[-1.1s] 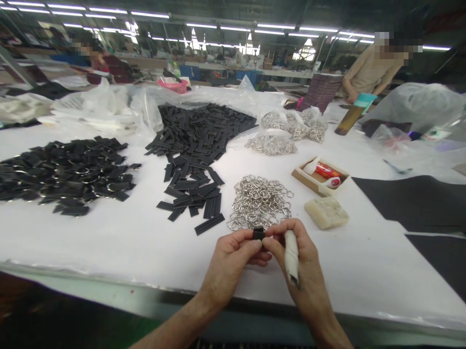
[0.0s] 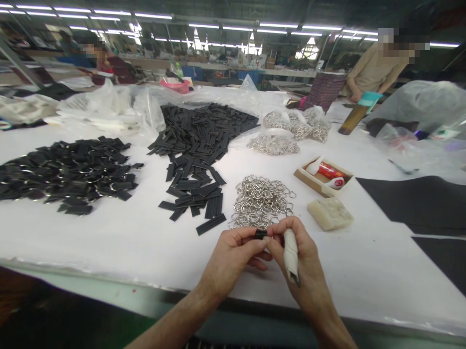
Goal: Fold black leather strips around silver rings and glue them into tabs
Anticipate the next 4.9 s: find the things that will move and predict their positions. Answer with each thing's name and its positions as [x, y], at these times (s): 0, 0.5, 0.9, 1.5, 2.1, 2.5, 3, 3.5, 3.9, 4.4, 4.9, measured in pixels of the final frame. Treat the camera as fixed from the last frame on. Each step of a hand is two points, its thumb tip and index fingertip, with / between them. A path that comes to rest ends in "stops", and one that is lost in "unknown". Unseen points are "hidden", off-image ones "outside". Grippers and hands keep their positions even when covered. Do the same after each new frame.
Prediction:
awl with white wrapped handle: [291, 252] [286, 251] [285, 251] [285, 250] [342, 253] [425, 256] [383, 228] [424, 248] [384, 243] [370, 240] [404, 258]
black leather strip: [261, 234] [258, 233] [259, 232] [258, 231] [268, 230] [296, 225] [289, 229] [292, 231] [295, 233] [296, 234] [292, 236]
silver metal ring: hidden hidden hidden hidden [270, 220] [298, 214] [291, 219] [295, 220] [297, 221] [298, 222] [295, 224]
left hand: [268, 242]/[277, 240] [264, 240]/[268, 244] [264, 237]/[269, 241] [265, 235]/[268, 239] [272, 229]/[275, 235] [304, 225]/[303, 232] [298, 228]/[296, 235] [298, 230]/[299, 238] [300, 233]/[304, 238] [302, 234]/[306, 240] [299, 235]/[299, 243]
right hand: [270, 236]/[276, 236] [266, 235]/[274, 237] [266, 234]/[275, 237] [267, 231]/[276, 236] [309, 228]/[309, 231] [376, 219]/[375, 241] [355, 208]/[356, 224] [369, 216]/[371, 236] [342, 220]/[342, 239] [332, 222]/[335, 242] [349, 230]/[350, 246]

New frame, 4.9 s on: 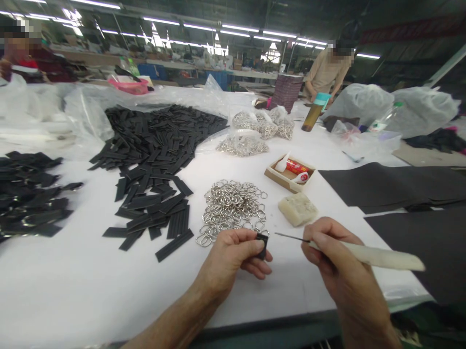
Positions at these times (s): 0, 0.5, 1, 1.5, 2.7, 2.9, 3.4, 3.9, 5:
awl with white wrapped handle: [357, 253] [360, 279] [317, 275] [295, 284] [265, 256] [270, 249] [271, 243] [269, 266] [269, 273]
black leather strip: [261, 246] [257, 243] [206, 246] hidden hidden hidden hidden hidden hidden
black leather strip: [175, 244] [175, 244] [175, 244] [175, 244] [203, 257] [218, 257] [225, 257] [233, 268] [232, 272]
silver metal ring: hidden hidden hidden hidden hidden hidden [243, 235] [241, 241] [239, 244]
left hand: [268, 244]/[268, 253] [263, 240]/[263, 248] [210, 247]/[213, 250] [88, 231]/[90, 220] [206, 254]/[207, 256] [220, 254]/[223, 251] [227, 253]/[230, 251] [236, 266]/[239, 264] [231, 269]/[239, 242]
right hand: [310, 231]/[314, 248] [307, 245]/[308, 248] [280, 257]/[286, 246] [265, 254]/[264, 243] [244, 246]/[249, 243] [246, 241]/[254, 237] [248, 233]/[256, 232] [252, 242]/[251, 236] [251, 254]/[254, 245]

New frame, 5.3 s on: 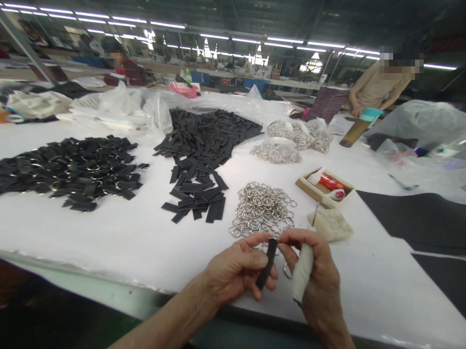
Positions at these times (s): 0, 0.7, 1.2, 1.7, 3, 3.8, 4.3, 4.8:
awl with white wrapped handle: [304, 266] [300, 277] [290, 271] [286, 280] [292, 259] [288, 259] [292, 259] [293, 259]
black leather strip: [267, 264] [264, 248] [265, 250] [262, 242] [261, 237] [261, 241] [263, 241] [265, 240]
silver metal ring: [275, 238] [267, 239] [267, 247] [264, 239] [267, 239] hidden hidden hidden
left hand: [268, 259]/[272, 238] [266, 245]/[264, 231] [269, 252]/[270, 237] [265, 244]/[263, 236] [267, 245]/[266, 241] [264, 245]/[267, 248] [264, 246]/[268, 250] [272, 245]/[280, 245]
right hand: [285, 245]/[289, 239] [281, 251]/[286, 247] [279, 251]/[276, 243] [280, 262]/[270, 258] [272, 244]/[281, 242] [269, 243]/[274, 241] [272, 242]/[278, 244] [274, 241]/[280, 243]

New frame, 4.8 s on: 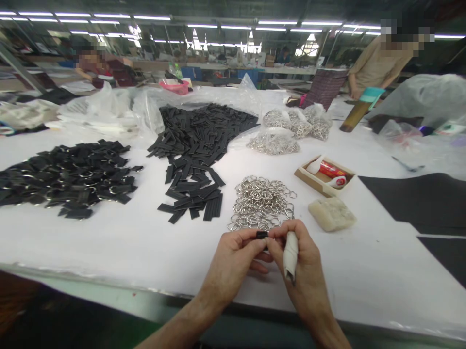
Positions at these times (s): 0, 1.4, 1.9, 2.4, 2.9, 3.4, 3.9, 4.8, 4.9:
awl with white wrapped handle: [291, 253] [289, 253] [285, 254] [378, 260] [414, 249] [388, 226] [439, 254] [369, 244] [367, 243]
black leather strip: [262, 236] [261, 233] [260, 234] [276, 232] [290, 225] [287, 227] [290, 230] stops
silver metal ring: hidden hidden hidden [278, 219] [283, 218] [288, 217] [293, 217] stops
left hand: [270, 241]/[278, 239] [266, 237]/[272, 241] [266, 237]/[270, 242] [285, 230]/[283, 235] [298, 224]/[296, 229] [298, 226]/[294, 231] [297, 228]/[297, 233] [299, 231]/[302, 236] [299, 231]/[300, 238]
right hand: [271, 236]/[277, 238] [268, 236]/[276, 237] [267, 236]/[273, 240] [344, 236]/[332, 224] [371, 218]/[372, 232] [356, 208]/[360, 222] [378, 218]/[381, 236] [327, 222]/[332, 241] [326, 222]/[331, 241]

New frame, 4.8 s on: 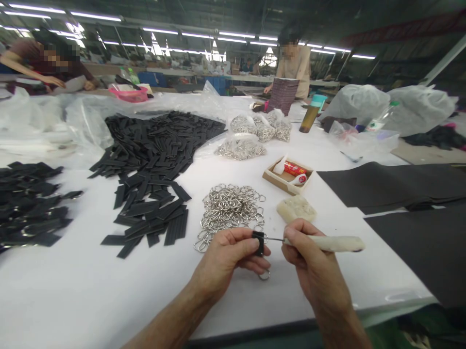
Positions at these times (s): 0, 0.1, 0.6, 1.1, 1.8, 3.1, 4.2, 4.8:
awl with white wrapped handle: [323, 243] [321, 243] [358, 249] [357, 291] [295, 284] hidden hidden [284, 237]
black leather strip: [258, 243] [257, 244] [254, 247] [250, 249] hidden hidden hidden hidden
black leather strip: hidden hidden hidden hidden hidden hidden [238, 233] [244, 245]
silver metal ring: [264, 274] [264, 274] [264, 274] [264, 274] [264, 274] hidden hidden [260, 224]
left hand: [263, 242]/[267, 247] [263, 243]/[266, 249] [260, 245]/[262, 254] [257, 247]/[257, 256] [44, 228]/[39, 216] [185, 254]/[191, 241] [243, 242]/[250, 241] [246, 250]/[251, 250]
right hand: [287, 228]/[294, 246] [286, 228]/[293, 246] [309, 231]/[314, 241] [300, 250]/[307, 248] [270, 260]/[271, 249] unknown

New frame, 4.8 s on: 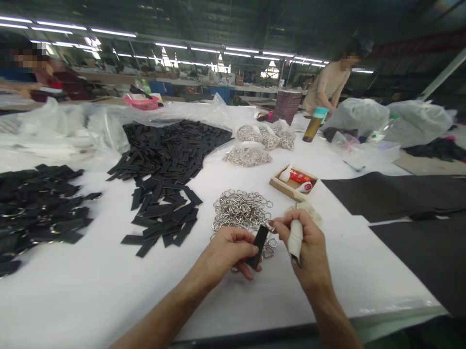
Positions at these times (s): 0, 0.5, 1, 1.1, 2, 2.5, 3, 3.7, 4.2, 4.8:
awl with white wrapped handle: [296, 238] [291, 243] [297, 246] [297, 250] [289, 258] [294, 261] [280, 261] [270, 281] [275, 282] [281, 254]
black leather strip: [257, 246] [258, 251] [255, 246] [254, 244] [256, 249] [257, 250] [257, 251] [248, 235] [250, 239] [255, 230]
silver metal ring: [272, 227] [269, 234] [266, 229] [264, 227] [263, 229] [265, 232] [263, 230] [248, 230] [253, 238] hidden
left hand: [259, 251]/[264, 252] [257, 254]/[267, 256] [257, 247]/[260, 235] [258, 246]/[258, 225] [260, 250]/[260, 228] [260, 253]/[262, 231] [262, 255]/[263, 228] [254, 242]/[257, 231] [256, 236]/[251, 237] [264, 238]/[263, 242]
right hand: [275, 221]/[284, 226] [274, 227]/[282, 235] [278, 229]/[282, 235] [280, 229]/[282, 233] [274, 237]/[272, 232] [275, 239]/[272, 234] [273, 242]/[269, 235] [267, 259]/[257, 266] [263, 255]/[260, 254] [262, 236]/[271, 237]

